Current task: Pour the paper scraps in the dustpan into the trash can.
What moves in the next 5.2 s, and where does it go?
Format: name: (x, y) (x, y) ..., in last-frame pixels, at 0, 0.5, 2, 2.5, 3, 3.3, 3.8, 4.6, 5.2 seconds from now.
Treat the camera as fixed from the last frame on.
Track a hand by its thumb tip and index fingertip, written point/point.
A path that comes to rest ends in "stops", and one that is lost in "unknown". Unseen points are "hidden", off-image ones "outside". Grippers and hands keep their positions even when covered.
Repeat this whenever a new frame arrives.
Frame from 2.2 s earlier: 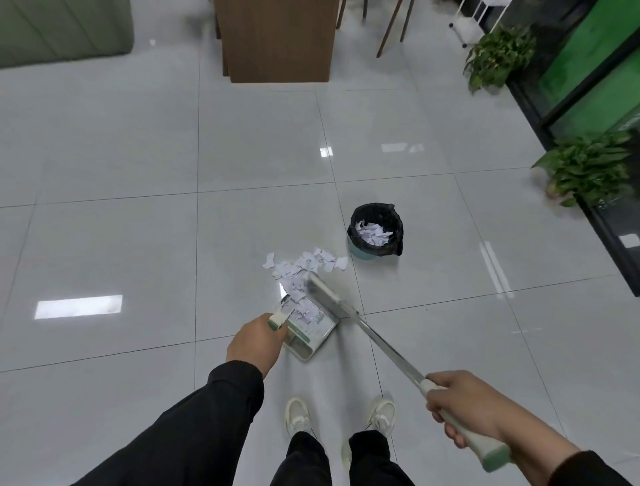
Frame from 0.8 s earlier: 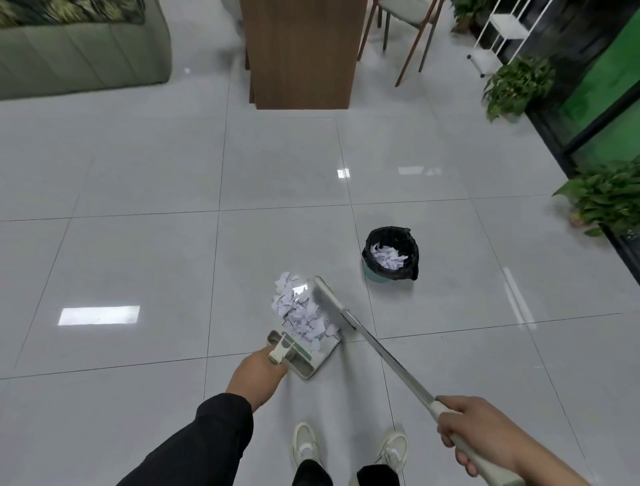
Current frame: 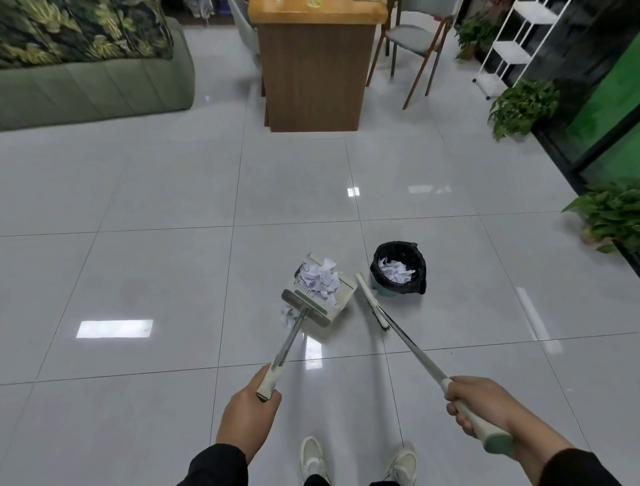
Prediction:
long-handled dustpan: (318, 295) (361, 261) (491, 224) (509, 226) (517, 216) (528, 204) (482, 215) (232, 298) (206, 307)
broom with green-tipped handle: (402, 336) (412, 382) (515, 338) (520, 338) (517, 333) (519, 331) (506, 336) (357, 316) (300, 280)
white paper scraps: (319, 279) (361, 248) (466, 244) (488, 255) (396, 267) stops
left hand: (272, 392)/(282, 363) (304, 349)/(312, 325) (453, 317)/(471, 308) (486, 319)/(507, 302) (491, 309)/(514, 291) (497, 299)/(519, 280) (453, 272)/(460, 243) (183, 308)/(185, 316) (173, 311)/(166, 320)
right hand: (451, 403)/(448, 400) (452, 449)/(453, 450) (549, 394)/(550, 390) (546, 388)/(548, 386) (543, 386)/(541, 383) (545, 385)/(539, 381) (529, 384)/(531, 382) (357, 358)/(355, 357) (313, 329)/(312, 327)

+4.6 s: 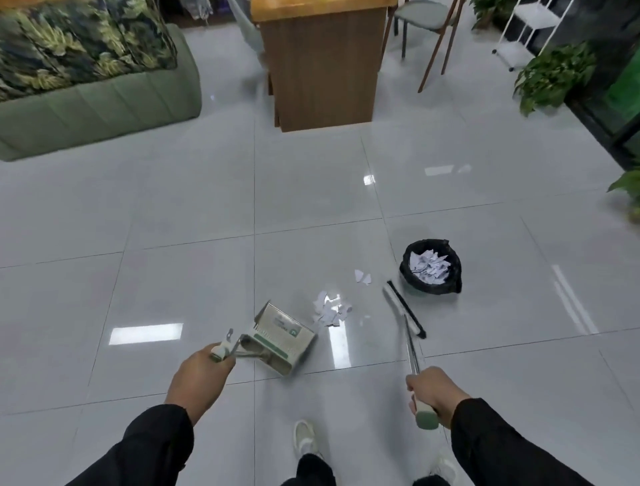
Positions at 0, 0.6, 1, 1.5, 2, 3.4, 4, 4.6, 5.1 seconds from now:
long-handled dustpan: (277, 339) (249, 348) (266, 324) (283, 319) (278, 326) (294, 397) outside outside (507, 418)
broom with green-tipped handle: (411, 346) (348, 315) (356, 282) (321, 330) (356, 316) (369, 337) (422, 405) outside outside
left hand: (228, 357)/(231, 365) (216, 355)/(211, 366) (242, 335)/(235, 345) (271, 307)/(267, 316) (245, 328)/(236, 339) (279, 427)/(275, 444) outside outside (459, 448)/(464, 481)
right hand: (416, 394)/(414, 392) (370, 372)/(370, 371) (376, 326)/(374, 325) (369, 388)/(364, 384) (394, 387)/(389, 387) (412, 366)/(414, 372) (474, 453)/(470, 451) outside outside

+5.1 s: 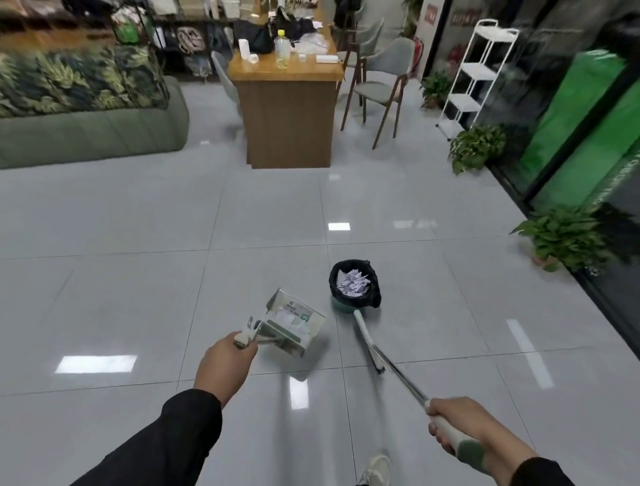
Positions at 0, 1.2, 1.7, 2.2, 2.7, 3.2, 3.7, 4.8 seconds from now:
long-handled dustpan: (290, 324) (386, 226) (402, 214) (404, 219) (358, 213) (324, 217) (303, 278) (338, 288)
broom with green-tipped handle: (390, 366) (439, 299) (450, 307) (448, 308) (420, 294) (439, 287) (433, 324) (390, 282)
left hand: (252, 342)/(246, 358) (360, 287)/(375, 280) (376, 284)/(399, 274) (372, 284)/(397, 272) (334, 268)/(349, 253) (307, 234)/(308, 231) (266, 271)/(265, 276) (320, 285)/(318, 290)
right hand: (430, 419)/(431, 422) (461, 330)/(460, 333) (466, 333)/(464, 337) (462, 335)/(458, 339) (435, 319)/(434, 322) (465, 319)/(463, 323) (440, 359)/(438, 359) (417, 319)/(409, 326)

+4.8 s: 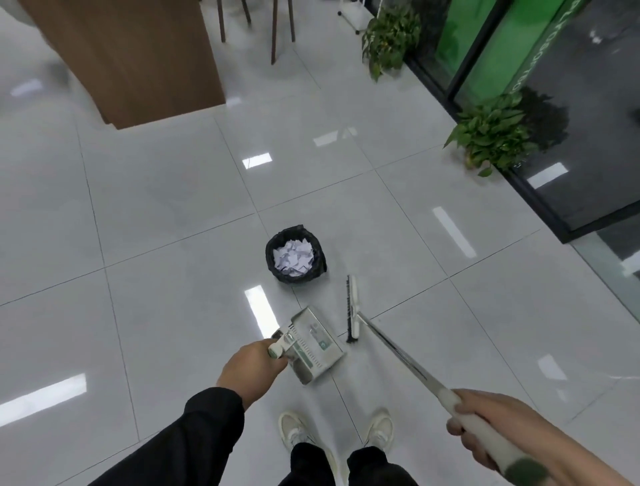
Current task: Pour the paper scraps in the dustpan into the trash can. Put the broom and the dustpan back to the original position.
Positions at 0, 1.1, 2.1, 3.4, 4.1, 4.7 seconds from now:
long-handled dustpan: (309, 346) (457, 133) outside outside outside (437, 128)
broom with green-tipped handle: (388, 344) (418, 168) (456, 60) (473, 70) (461, 77) (467, 75)
left hand: (284, 355)/(283, 358) (468, 89)/(454, 94) outside outside outside outside
right hand: (451, 416)/(437, 419) (527, 4)/(512, 9) outside outside outside outside

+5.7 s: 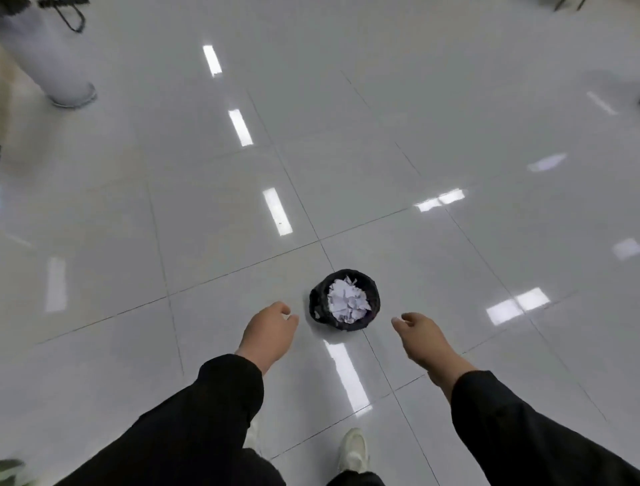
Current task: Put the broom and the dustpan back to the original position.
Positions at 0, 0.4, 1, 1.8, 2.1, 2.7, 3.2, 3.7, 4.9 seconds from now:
trash can with black liner: (345, 301) (345, 301) (355, 302) outside outside outside outside outside outside
white paper scraps: (347, 301) (347, 301) (355, 300) outside outside hidden outside outside outside
left hand: (294, 312)/(289, 310) (316, 295)/(314, 296) (333, 288)/(331, 288) outside outside unknown
right hand: (394, 317)/(403, 316) (375, 316)/(380, 322) (370, 326)/(368, 329) outside outside outside outside outside outside

